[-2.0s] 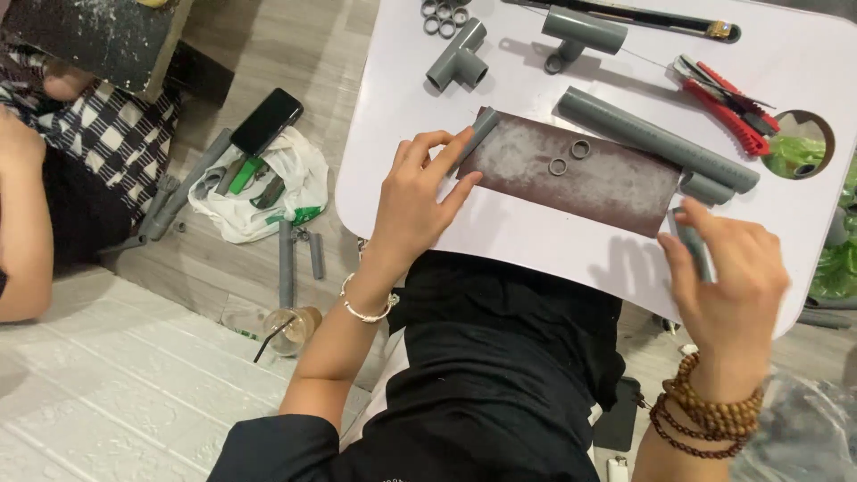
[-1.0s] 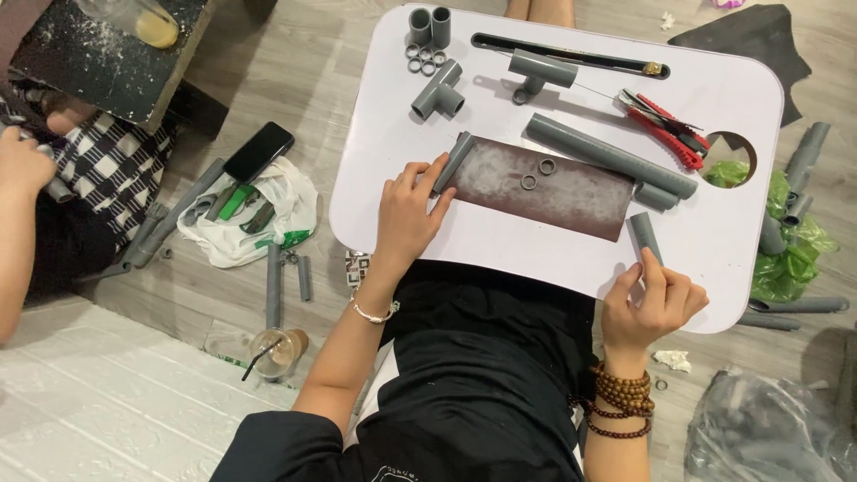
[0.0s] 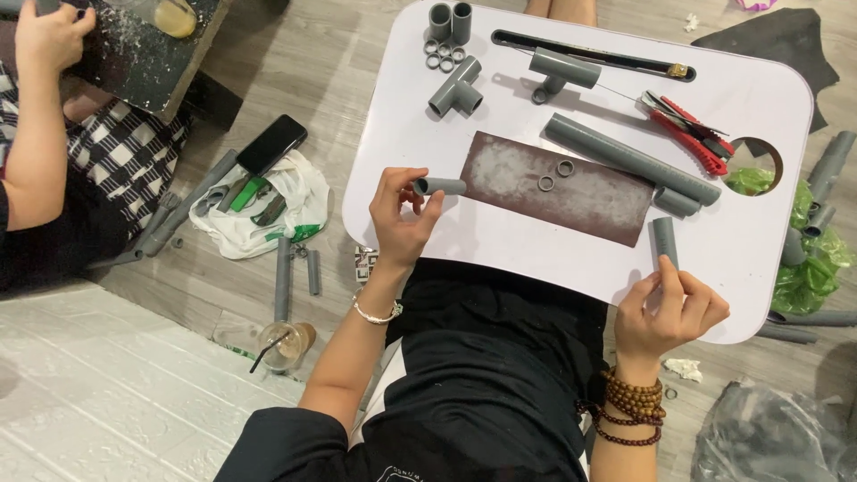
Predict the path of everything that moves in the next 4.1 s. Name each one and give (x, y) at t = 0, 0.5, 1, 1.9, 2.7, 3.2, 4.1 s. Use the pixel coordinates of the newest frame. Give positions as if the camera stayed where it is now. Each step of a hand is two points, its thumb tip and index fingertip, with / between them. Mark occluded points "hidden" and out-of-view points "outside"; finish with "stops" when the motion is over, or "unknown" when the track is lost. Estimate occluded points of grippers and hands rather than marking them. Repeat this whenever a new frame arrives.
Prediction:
short gray PVC pipe: (439, 186) (458, 192) (457, 190) (476, 190) (459, 174) (459, 177) (513, 219)
left hand: (445, 194)/(431, 172) (471, 201)/(467, 179) (472, 202)/(464, 184) (478, 208)/(475, 185) (470, 198)/(464, 178) (469, 195)/(470, 176) (508, 235)/(510, 210)
right hand: (659, 273)/(660, 255) (660, 271)/(665, 252) (660, 265)/(671, 246) (651, 257)/(686, 235) (653, 256)/(681, 234) (652, 254)/(678, 234) (644, 255)/(679, 233)

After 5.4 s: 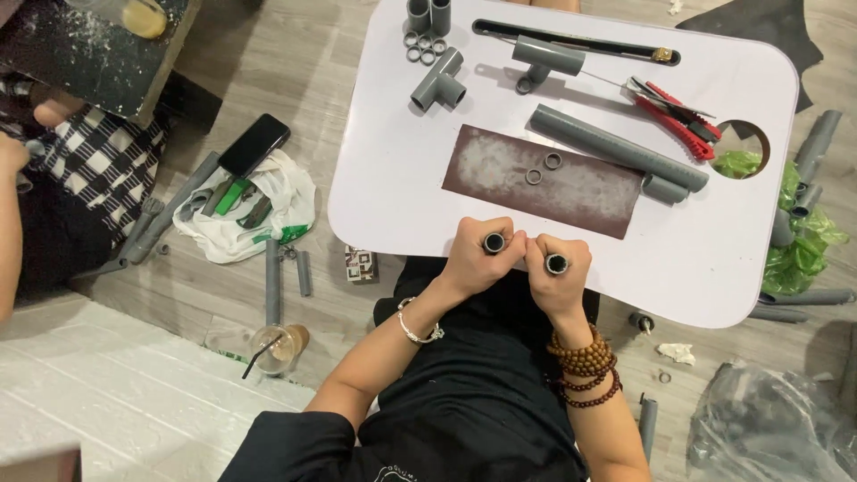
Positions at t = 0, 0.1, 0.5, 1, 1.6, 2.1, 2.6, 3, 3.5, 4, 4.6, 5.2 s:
short gray PVC pipe: (556, 264) (559, 260) (573, 268) hidden hidden hidden hidden hidden hidden (545, 241) (551, 242) (557, 242)
left hand: (526, 233)/(494, 256) (525, 236)/(491, 260) (529, 239)/(487, 260) (508, 242)/(482, 272) (513, 232)/(491, 264) (503, 225)/(488, 257) (499, 216)/(485, 248) (500, 222)/(484, 254) (506, 225)/(492, 256) (502, 213)/(492, 247) (538, 229)/(507, 257) (535, 228)/(506, 258)
right hand: (528, 232)/(553, 276) (529, 233)/(554, 275) (538, 238)/(559, 281) (566, 233)/(547, 270) (551, 244)/(537, 273) (545, 238)/(530, 270) (550, 236)/(529, 271) (549, 229)/(532, 265) (570, 231)/(529, 255) (536, 229)/(512, 245) (568, 225)/(546, 248) (550, 224)/(547, 262)

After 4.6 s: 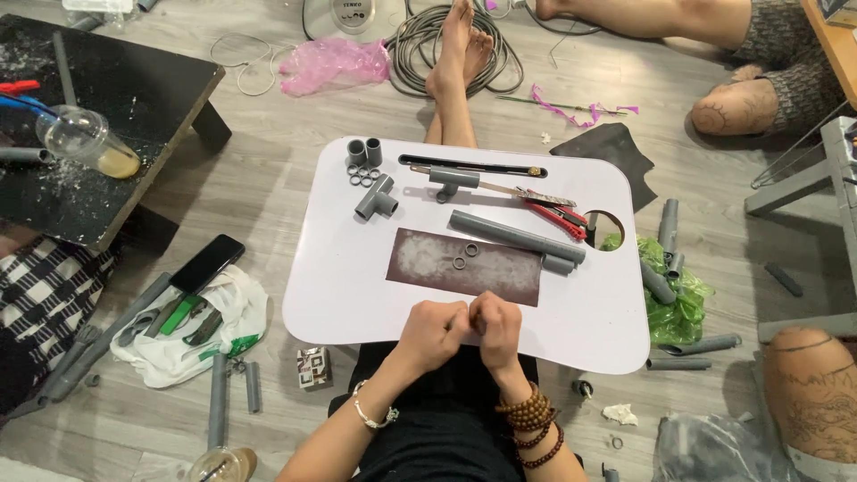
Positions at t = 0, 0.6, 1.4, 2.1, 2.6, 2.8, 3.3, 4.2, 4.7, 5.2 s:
short gray PVC pipe: hidden hidden hidden hidden hidden hidden hidden (408, 330) (374, 325) (429, 333)
short gray PVC pipe: (478, 313) (482, 313) (497, 320) (510, 326) (504, 322) (496, 317) (478, 308) (519, 329) (596, 342) (501, 344)
left hand: (465, 303)/(445, 333) (463, 304)/(445, 334) (459, 314)/(442, 349) (436, 302)/(431, 334) (431, 292)/(426, 325) (444, 294)/(430, 326) (446, 296)/(426, 328) (435, 326)/(405, 345) (400, 320)/(372, 341) (456, 326)/(425, 346)
right hand: (487, 297)/(475, 320) (473, 298)/(478, 331) (499, 302)/(483, 328) (515, 300)/(495, 327) (506, 298)/(488, 324) (475, 297)/(481, 324) (470, 295)/(482, 324) (491, 308)/(500, 339) (570, 312)/(568, 341) (475, 314)/(481, 353)

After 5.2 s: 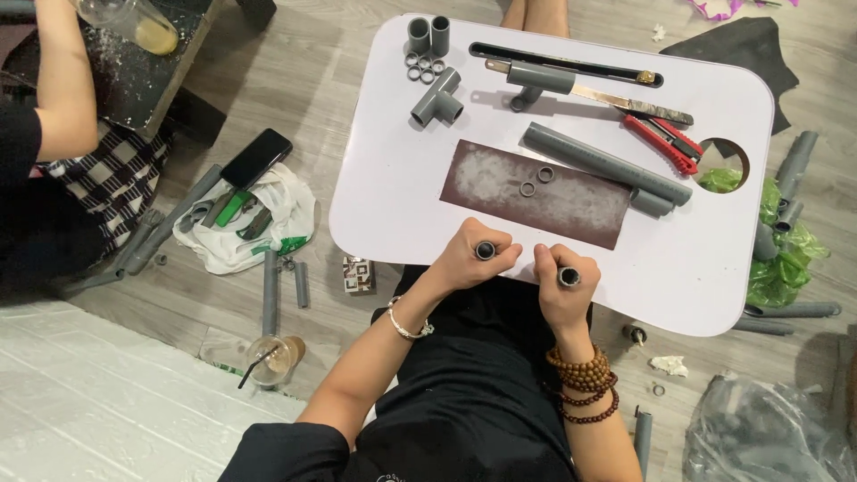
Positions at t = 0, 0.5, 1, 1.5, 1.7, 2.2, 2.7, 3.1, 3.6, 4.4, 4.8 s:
short gray PVC pipe: (485, 250) (431, 229) (479, 239) (474, 246) (486, 233) (492, 237) (491, 242) (490, 244) (504, 275) (495, 274) (471, 230)
short gray PVC pipe: (568, 277) (674, 283) (562, 269) (595, 264) (579, 257) (557, 263) (551, 261) (551, 263) (538, 261) (522, 257) (540, 246)
left hand: (518, 248)/(479, 264) (467, 222)/(431, 246) (511, 238)/(475, 259) (511, 228)/(474, 255) (520, 228)/(488, 256) (522, 228)/(489, 258) (523, 231)/(489, 261) (521, 234)/(493, 261) (505, 268)/(527, 261) (494, 271)/(500, 266) (494, 224)/(487, 228)
right hand: (543, 239)/(541, 282) (652, 242)/(630, 274) (533, 240)/(529, 273) (572, 226)/(557, 254) (548, 228)/(535, 259) (529, 231)/(522, 260) (527, 233)/(523, 261) (528, 235)/(523, 261) (510, 237)/(520, 257) (498, 256)/(515, 255) (517, 248)/(517, 235)

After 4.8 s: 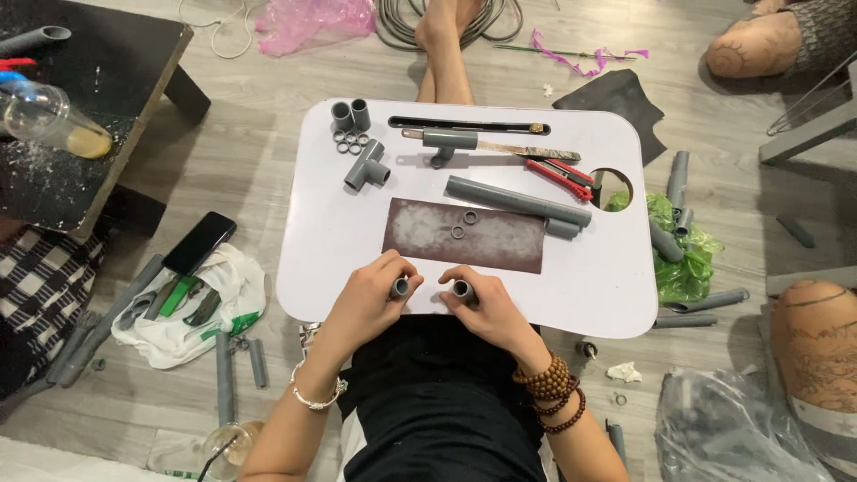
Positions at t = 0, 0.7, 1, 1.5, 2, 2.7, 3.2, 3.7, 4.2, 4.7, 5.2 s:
short gray PVC pipe: (399, 288) (415, 306) (417, 309) (418, 318) (420, 285) (440, 301) (439, 300) (428, 302) (385, 273) (365, 288) (383, 301)
short gray PVC pipe: (463, 291) (460, 308) (457, 309) (459, 308) (461, 289) (469, 293) (466, 294) (486, 281) (477, 287) (453, 305) (445, 316)
left hand: (419, 279)/(414, 283) (438, 307)/(445, 294) (439, 307)/(437, 299) (439, 301)/(438, 303) (437, 306)/(439, 275) (459, 306)/(438, 299) (464, 310)/(437, 301) (441, 298)/(430, 303) (404, 258)/(399, 290) (379, 264)/(375, 302) (416, 293)/(405, 315)
right hand: (445, 297)/(442, 285) (453, 317)/(448, 303) (452, 320)/(450, 308) (454, 318)/(453, 307) (462, 302)/(451, 273) (479, 297)/(464, 264) (476, 297)/(461, 270) (495, 287)/(482, 258) (476, 294)/(474, 272) (442, 305)/(448, 304) (437, 323)/(438, 321)

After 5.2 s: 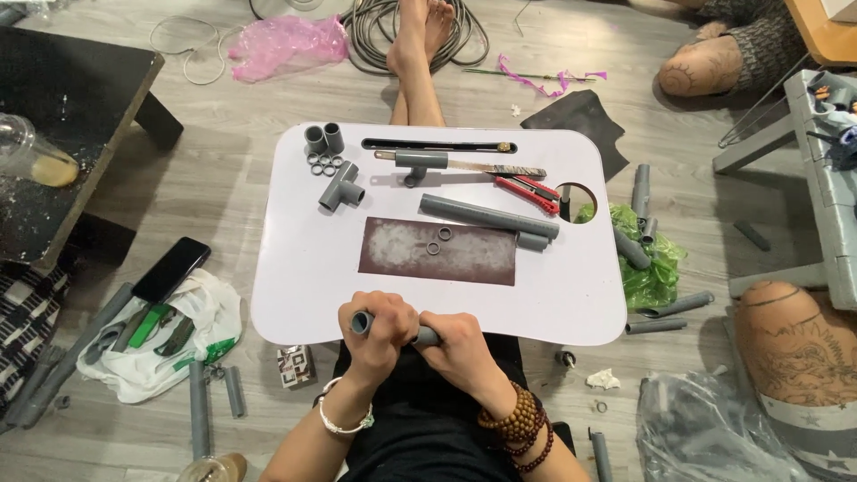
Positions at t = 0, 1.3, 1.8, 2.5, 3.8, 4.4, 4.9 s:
short gray PVC pipe: (364, 323) (395, 345) (390, 361) (392, 362) (384, 367) (386, 362) (396, 372)
left hand: (396, 313)/(386, 336) (429, 362)/(421, 356) (423, 383)/(416, 367) (429, 385)/(414, 367) (420, 386)/(411, 367) (414, 387)/(416, 367) (419, 402)/(425, 373)
right hand: (419, 344)/(420, 341) (393, 350)/(408, 350) (383, 363)/(399, 358) (387, 362)/(415, 362) (390, 360)/(413, 364) (404, 358)/(420, 365) (405, 359)/(418, 363)

